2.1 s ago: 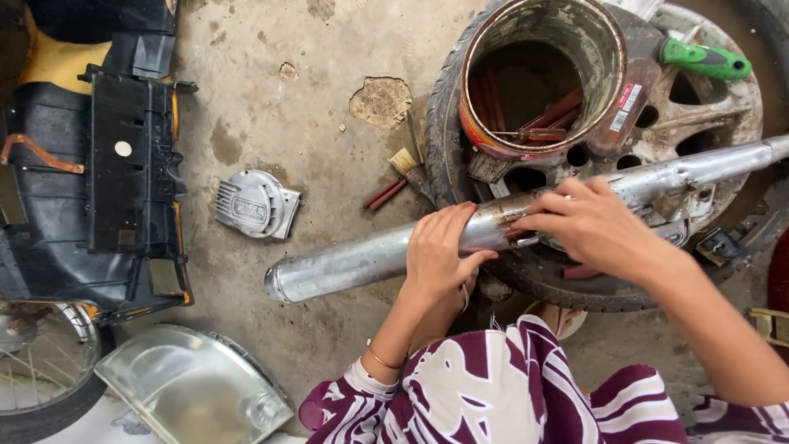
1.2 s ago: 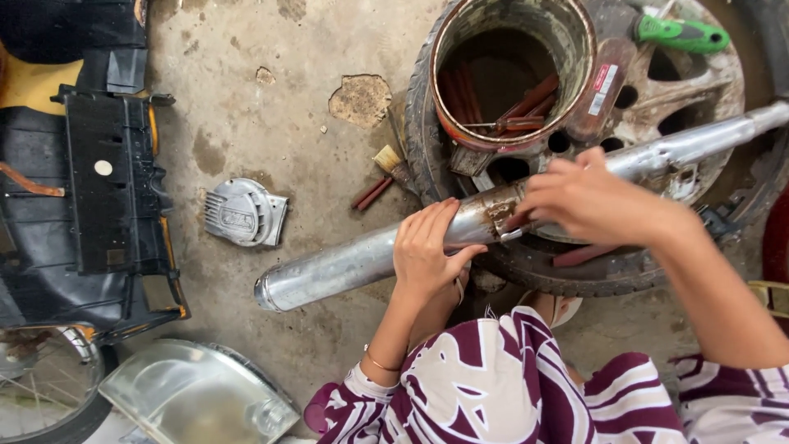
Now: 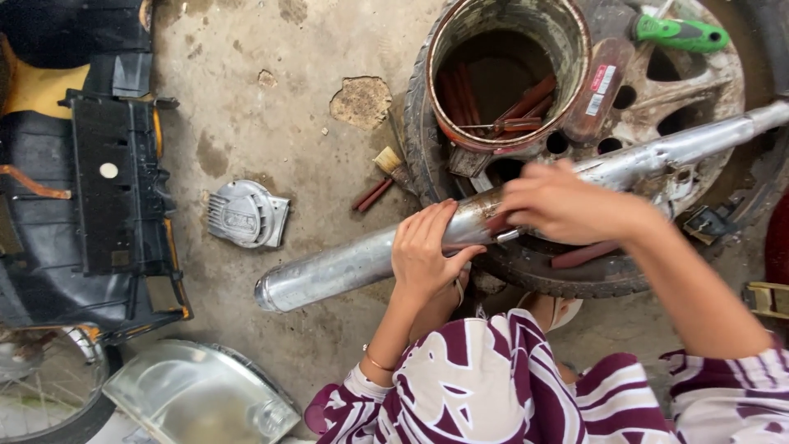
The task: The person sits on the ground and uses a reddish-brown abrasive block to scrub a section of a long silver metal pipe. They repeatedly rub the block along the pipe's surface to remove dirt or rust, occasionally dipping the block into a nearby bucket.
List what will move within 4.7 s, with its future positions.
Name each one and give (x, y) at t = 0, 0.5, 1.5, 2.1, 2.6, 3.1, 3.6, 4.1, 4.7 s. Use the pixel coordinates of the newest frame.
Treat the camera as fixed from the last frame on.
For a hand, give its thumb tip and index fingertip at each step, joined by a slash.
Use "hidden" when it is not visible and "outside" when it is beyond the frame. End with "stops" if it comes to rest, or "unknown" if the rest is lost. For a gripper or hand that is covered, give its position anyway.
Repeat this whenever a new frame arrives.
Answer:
reddish-brown abrasive block: (498, 221) (511, 218) (484, 222) (475, 218) (503, 203) (520, 204) (525, 222) (516, 200) (518, 205)
right hand: (509, 224)/(502, 224) (521, 214)/(508, 220) (499, 218)/(493, 223) (486, 212)/(482, 217) (517, 201)/(510, 202) (537, 208)/(519, 202) (517, 220)/(527, 224) (511, 196)/(523, 195) (516, 205)/(536, 214)

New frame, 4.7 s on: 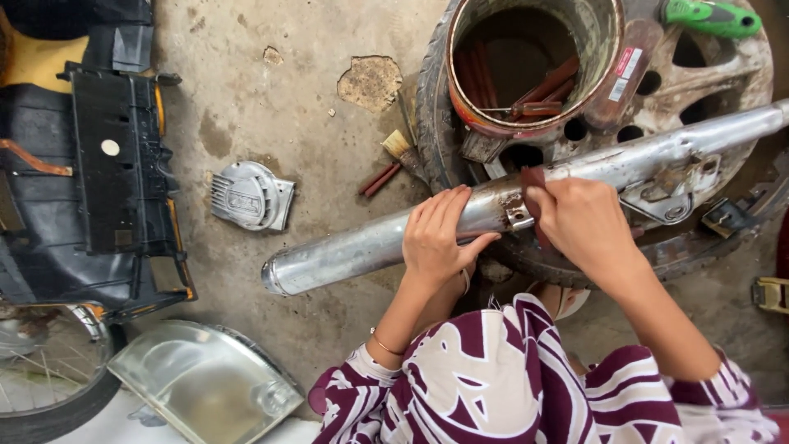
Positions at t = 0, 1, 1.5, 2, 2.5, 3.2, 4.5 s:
reddish-brown abrasive block: (535, 195) (539, 212) (535, 188) (534, 166) (536, 182) (537, 174) (533, 194)
left hand: (500, 232)/(470, 188) (501, 232)/(470, 190) (501, 232)/(469, 188) (502, 226)/(472, 185) (497, 234)/(469, 189) (497, 233)/(472, 188) (494, 247)/(474, 195)
right hand: (533, 195)/(553, 205) (534, 213)/(552, 226) (531, 197)/(546, 205) (533, 169)/(551, 183) (535, 189)/(551, 196) (539, 180)/(550, 183) (531, 195)/(552, 213)

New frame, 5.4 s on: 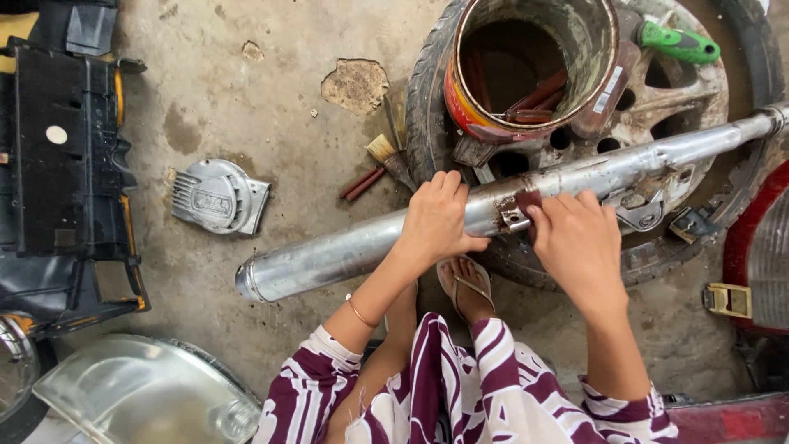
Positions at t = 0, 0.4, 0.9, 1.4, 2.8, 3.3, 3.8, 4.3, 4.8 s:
reddish-brown abrasive block: (530, 205) (501, 201) (492, 204) (504, 197) (520, 200) (524, 197) (527, 199) (523, 194) (576, 133)
right hand: (528, 209)/(544, 222) (506, 193)/(507, 197) (518, 202)/(494, 197) (538, 191)/(502, 188) (541, 203)/(519, 195) (533, 202)/(524, 194) (537, 207)/(525, 198) (539, 195)/(528, 191) (602, 133)/(593, 147)

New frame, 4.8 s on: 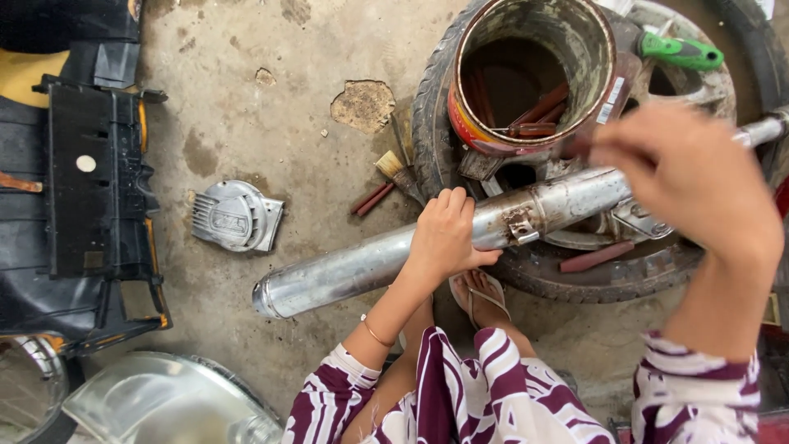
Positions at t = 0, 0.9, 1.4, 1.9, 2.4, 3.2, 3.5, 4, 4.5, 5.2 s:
reddish-brown abrasive block: (579, 148) (591, 187) (531, 199) (540, 218) (501, 216) (504, 224) (491, 236) (533, 220) (547, 214) (553, 228)
left hand: (500, 254)/(464, 219) (499, 254)/(463, 218) (498, 258)/(467, 206) (499, 255)/(466, 216) (498, 256)/(465, 215) (498, 255)/(466, 217) (492, 251)/(465, 218) (497, 252)/(464, 217) (498, 256)/(466, 206) (494, 252)/(468, 201)
right hand: (605, 148)/(597, 162) (590, 193)/(588, 197) (528, 200)/(542, 200) (547, 218)/(548, 217) (526, 215)/(506, 206) (532, 221)/(514, 224) (518, 230)/(502, 230) (563, 221)/(552, 225) (535, 220)/(544, 216) (555, 229)/(556, 228)

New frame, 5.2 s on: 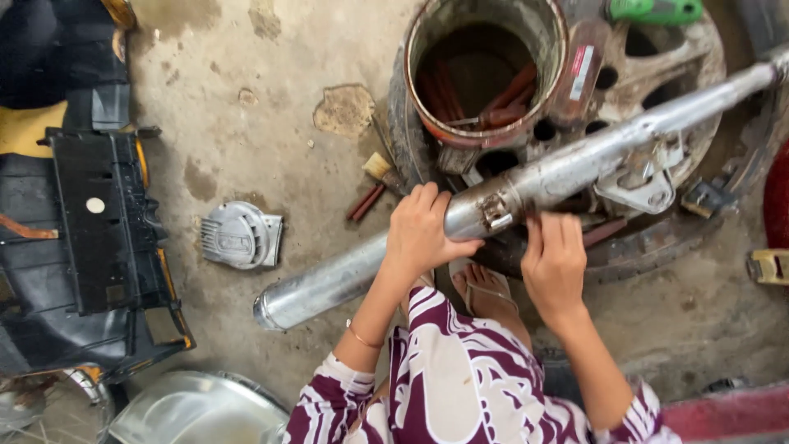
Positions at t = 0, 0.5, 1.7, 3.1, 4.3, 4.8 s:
reddish-brown abrasive block: (533, 216) (524, 197) (533, 198) (540, 210) (538, 213) (513, 163)
right hand: (534, 218)/(535, 216) (523, 199)/(526, 199) (530, 195)/(553, 215) (535, 215)/(549, 230) (534, 218)/(537, 220) (509, 167)/(530, 176)

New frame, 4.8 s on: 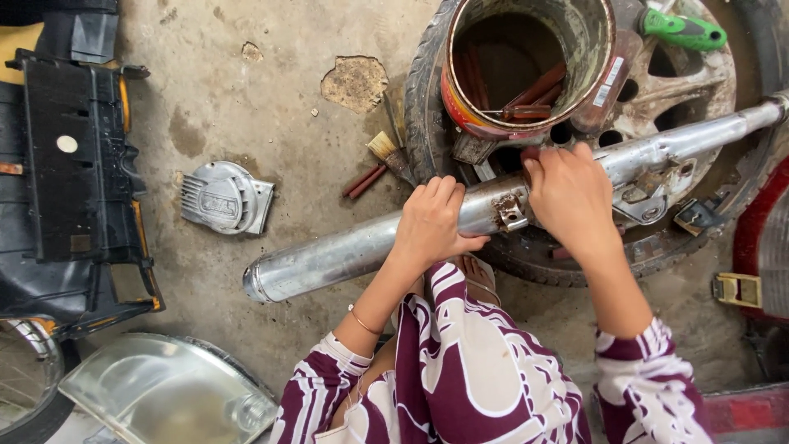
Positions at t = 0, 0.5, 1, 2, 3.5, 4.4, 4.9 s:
reddish-brown abrasive block: (531, 159) (531, 174) (535, 177) (539, 184) (540, 191) (543, 177) (537, 200)
right hand: (528, 163)/(545, 174) (534, 179)/(555, 196) (533, 176)/(557, 188) (532, 172)/(563, 193) (539, 194)/(561, 211) (540, 180)/(549, 190) (530, 202)/(539, 220)

